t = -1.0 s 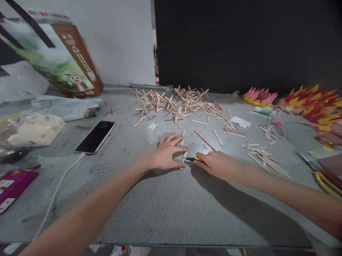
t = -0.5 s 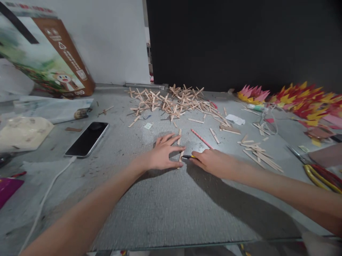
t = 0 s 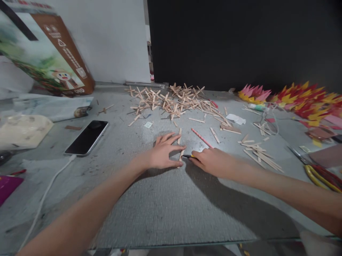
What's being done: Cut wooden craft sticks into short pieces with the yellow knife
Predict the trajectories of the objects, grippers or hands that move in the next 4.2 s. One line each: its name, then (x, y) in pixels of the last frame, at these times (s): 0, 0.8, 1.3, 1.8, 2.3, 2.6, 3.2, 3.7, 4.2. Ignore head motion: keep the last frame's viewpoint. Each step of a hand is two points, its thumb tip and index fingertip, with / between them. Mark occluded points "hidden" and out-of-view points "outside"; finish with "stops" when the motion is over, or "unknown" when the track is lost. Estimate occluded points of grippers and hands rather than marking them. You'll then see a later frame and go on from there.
yellow and black utility knife: (197, 159) (197, 159) (198, 159) (197, 159) (197, 158) (197, 160) (200, 160) (203, 166) (198, 162)
right hand: (191, 160)/(197, 160) (191, 160)/(195, 162) (191, 160)/(197, 161) (191, 160)/(197, 162) (190, 160)/(195, 162) (190, 160)/(195, 162) (188, 159)/(197, 167) (186, 159)/(203, 167) (191, 162)/(199, 165)

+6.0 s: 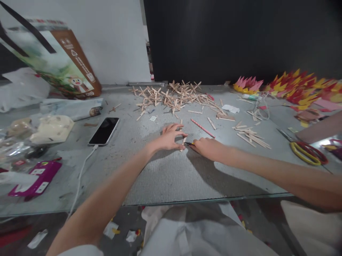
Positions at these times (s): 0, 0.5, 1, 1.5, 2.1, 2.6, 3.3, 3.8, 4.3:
yellow and black utility knife: (198, 147) (198, 142) (207, 136) (206, 136) (213, 131) (211, 135) (200, 138) (199, 138) (200, 141)
flat wooden craft stick: (184, 142) (183, 137) (190, 135) (191, 138) (196, 135) (194, 128) (192, 128) (191, 128) (188, 129)
left hand: (186, 150)/(188, 137) (188, 145)/(187, 131) (196, 141)/(190, 127) (194, 139)/(190, 133) (193, 132)/(189, 137) (194, 131)/(193, 141) (189, 135)/(191, 140) (188, 135)/(189, 142) (185, 135)/(186, 140)
right hand: (190, 147)/(196, 148) (195, 143)/(200, 144) (194, 138)/(194, 140) (196, 139)/(196, 144) (200, 131)/(201, 137) (212, 135)/(202, 128) (200, 139)/(193, 131) (200, 140)/(192, 132) (196, 138)/(191, 139)

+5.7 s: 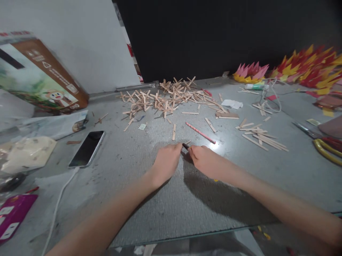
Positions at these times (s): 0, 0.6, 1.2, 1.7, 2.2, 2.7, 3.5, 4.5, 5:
yellow and black utility knife: (196, 156) (196, 156) (195, 155) (196, 155) (193, 154) (200, 141) (204, 139) (194, 144) (194, 144)
flat wooden craft stick: (185, 144) (185, 144) (186, 143) (186, 144) (185, 141) (182, 140) (185, 140) (181, 137) (181, 137)
left hand: (175, 152)/(179, 153) (177, 151)/(179, 153) (180, 149)/(178, 152) (181, 149)/(179, 152) (181, 144)/(180, 152) (182, 144)/(182, 143) (185, 146)/(184, 153) (179, 143)/(180, 151) (180, 144)/(180, 152)
right hand: (193, 158)/(190, 161) (192, 158)/(190, 160) (191, 152)/(191, 159) (193, 154)/(191, 160) (189, 149)/(189, 156) (190, 141)/(190, 139) (194, 139)/(193, 135) (193, 143)/(182, 141) (193, 144)/(182, 141)

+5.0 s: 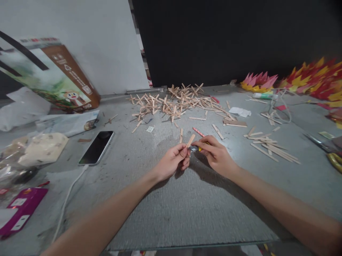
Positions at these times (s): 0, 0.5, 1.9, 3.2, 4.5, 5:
yellow and black utility knife: (202, 149) (202, 151) (202, 153) (200, 153) (203, 163) (206, 168)
left hand: (189, 148)/(188, 156) (192, 152)/(190, 161) (191, 158)/(186, 162) (191, 152)/(189, 160) (187, 151)/(188, 148) (188, 149)/(189, 147)
right hand: (201, 149)/(190, 145) (202, 150)/(190, 148) (203, 151)/(190, 150) (203, 153)/(188, 146) (196, 156)/(188, 153) (196, 152)/(186, 150)

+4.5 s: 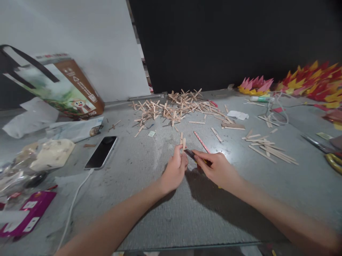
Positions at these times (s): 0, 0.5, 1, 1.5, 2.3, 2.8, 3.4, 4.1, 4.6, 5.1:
yellow and black utility knife: (202, 165) (206, 170) (203, 166) (202, 166) (202, 169) (202, 172) (209, 155) (205, 162) (205, 163) (204, 164)
flat wooden craft stick: (184, 145) (184, 145) (184, 145) (182, 144) (184, 144) (185, 144) (192, 154) (192, 157) stops
left hand: (187, 153)/(188, 151) (188, 151)/(189, 150) (188, 152)/(188, 151) (186, 152)/(185, 150) (186, 151)/(189, 150) (187, 151)/(190, 149) (193, 156)/(193, 160) (192, 158)/(194, 163) (193, 155)/(189, 163) (193, 156)/(189, 163)
right hand: (195, 158)/(188, 155) (195, 154)/(186, 153) (195, 156)/(188, 153) (195, 156)/(187, 153) (194, 156)/(187, 154) (195, 155)/(190, 155) (196, 157)/(196, 154) (198, 159)/(193, 158) (203, 161)/(195, 161) (201, 161)/(195, 161)

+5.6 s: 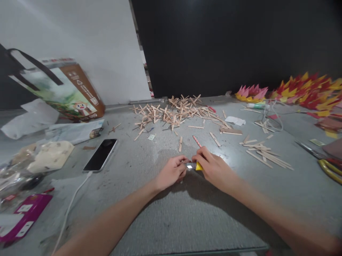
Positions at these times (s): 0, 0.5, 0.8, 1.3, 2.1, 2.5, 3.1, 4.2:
yellow and black utility knife: (200, 166) (198, 170) (199, 169) (201, 170) (209, 157) (206, 161) (204, 156) (201, 160)
flat wooden craft stick: (189, 161) (191, 163) (191, 162) (191, 163) (191, 156) (191, 160) (189, 152) (189, 152)
left hand: (190, 163)/(189, 167) (192, 162)/(188, 170) (191, 164)/(187, 170) (192, 162)/(188, 169) (188, 157)/(188, 162) (193, 160)/(186, 166) (187, 155)/(185, 161) (188, 154)/(183, 161)
right hand: (202, 163)/(195, 163) (204, 168)/(196, 166) (204, 168)/(196, 166) (203, 170)/(194, 168) (198, 156)/(197, 155) (197, 160)/(194, 158) (198, 158)/(197, 153) (195, 162)/(195, 159)

